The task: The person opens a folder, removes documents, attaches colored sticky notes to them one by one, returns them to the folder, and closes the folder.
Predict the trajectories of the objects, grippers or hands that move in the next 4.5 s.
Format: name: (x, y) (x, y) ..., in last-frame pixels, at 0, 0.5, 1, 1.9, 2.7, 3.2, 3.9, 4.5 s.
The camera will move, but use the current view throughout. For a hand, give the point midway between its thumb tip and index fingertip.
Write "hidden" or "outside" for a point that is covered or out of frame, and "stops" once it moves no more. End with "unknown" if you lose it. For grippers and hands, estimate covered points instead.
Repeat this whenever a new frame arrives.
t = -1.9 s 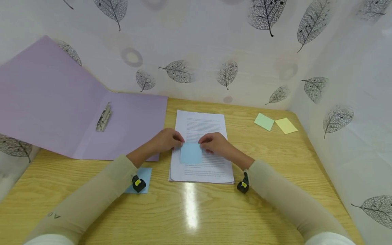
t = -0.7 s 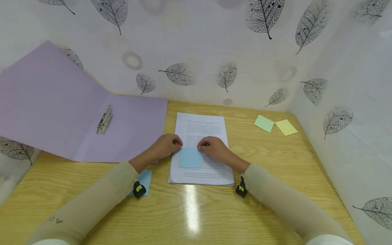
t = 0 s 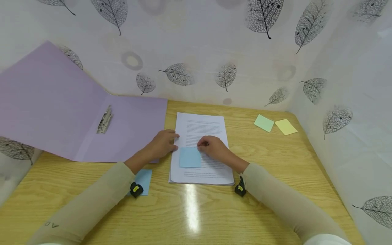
green sticky note pad: (264, 123) (264, 123) (260, 121) (257, 122) (254, 123) (255, 124) (245, 122) (220, 127)
right hand: (198, 147) (232, 126) (262, 119) (260, 120) (256, 122) (256, 123) (249, 116) (224, 120)

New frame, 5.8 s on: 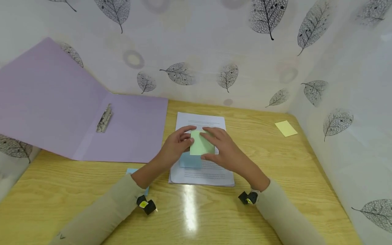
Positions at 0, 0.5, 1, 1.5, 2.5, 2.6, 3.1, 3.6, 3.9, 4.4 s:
green sticky note pad: (202, 143) (203, 145) (204, 149) (197, 144) (136, 148) (124, 155) (95, 175) (97, 179) stops
single green sticky note: hidden hidden (204, 145) (208, 137) (217, 125) (217, 125) (217, 125) (217, 125) (217, 124) (218, 128)
left hand: (195, 134) (195, 136) (198, 138) (192, 133) (125, 139) (113, 144) (88, 162) (99, 152) (170, 136) (211, 121)
right hand: (200, 146) (208, 139) (204, 140) (212, 135) (225, 124) (225, 124) (225, 125) (225, 124) (225, 124) (217, 130)

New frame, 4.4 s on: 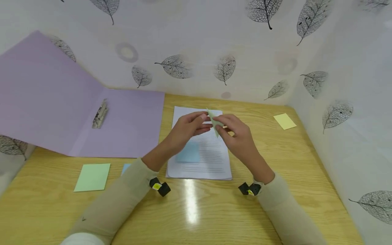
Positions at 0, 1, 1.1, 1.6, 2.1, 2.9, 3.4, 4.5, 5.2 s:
single green sticky note: (214, 123) (212, 129) (212, 129) (212, 135) stops
left hand: (207, 116) (204, 119) (204, 119) (204, 126) (202, 127) (201, 128) (200, 127) (204, 167) (199, 164)
right hand: (213, 125) (222, 121) (222, 121) (219, 125) (218, 128) (217, 128) (218, 128) (219, 127) (220, 126)

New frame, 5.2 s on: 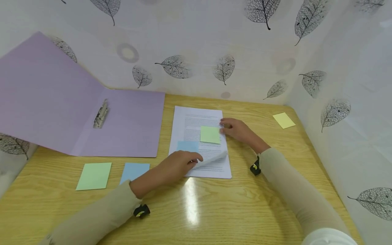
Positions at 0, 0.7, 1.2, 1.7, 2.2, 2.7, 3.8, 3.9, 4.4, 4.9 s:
printed white paper sheet: (199, 138) (193, 132) (173, 118) (148, 116) (134, 117) (131, 120) stops
left hand: (199, 163) (182, 138) (154, 125) (117, 121) (100, 125) (130, 127) (174, 156) stops
right hand: (220, 126) (228, 133) (222, 144) (222, 145) (222, 145) (222, 144) (223, 141) (228, 136) (275, 119) (284, 120)

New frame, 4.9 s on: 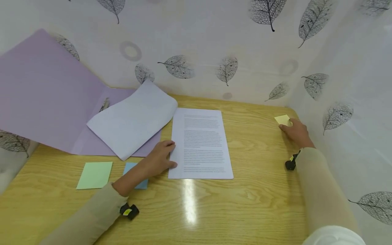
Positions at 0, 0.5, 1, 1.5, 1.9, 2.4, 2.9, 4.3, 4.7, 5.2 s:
yellow sticky note pad: (283, 120) (283, 122) (281, 124) (248, 123) (216, 129) (201, 138) (200, 136) (202, 139) (204, 145) (203, 141)
right hand: (286, 122) (285, 122) (287, 122) (255, 121) (225, 126) (205, 133) (202, 137) (210, 132) (205, 138) (208, 133)

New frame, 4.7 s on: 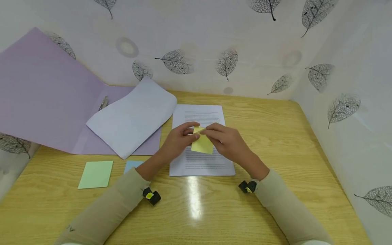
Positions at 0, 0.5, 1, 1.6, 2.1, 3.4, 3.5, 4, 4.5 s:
yellow sticky note pad: (202, 143) (201, 139) (197, 136) (189, 133) (123, 143) (56, 172) stops
single yellow sticky note: (203, 140) (204, 136) (207, 128) (217, 116) (226, 112) (223, 113) (223, 113) (215, 122) (211, 122)
left hand: (199, 129) (195, 127) (191, 126) (182, 124) (114, 133) unknown
right hand: (204, 135) (207, 131) (211, 126) (225, 115) (233, 110) (233, 110) (233, 110) (226, 118) (216, 128)

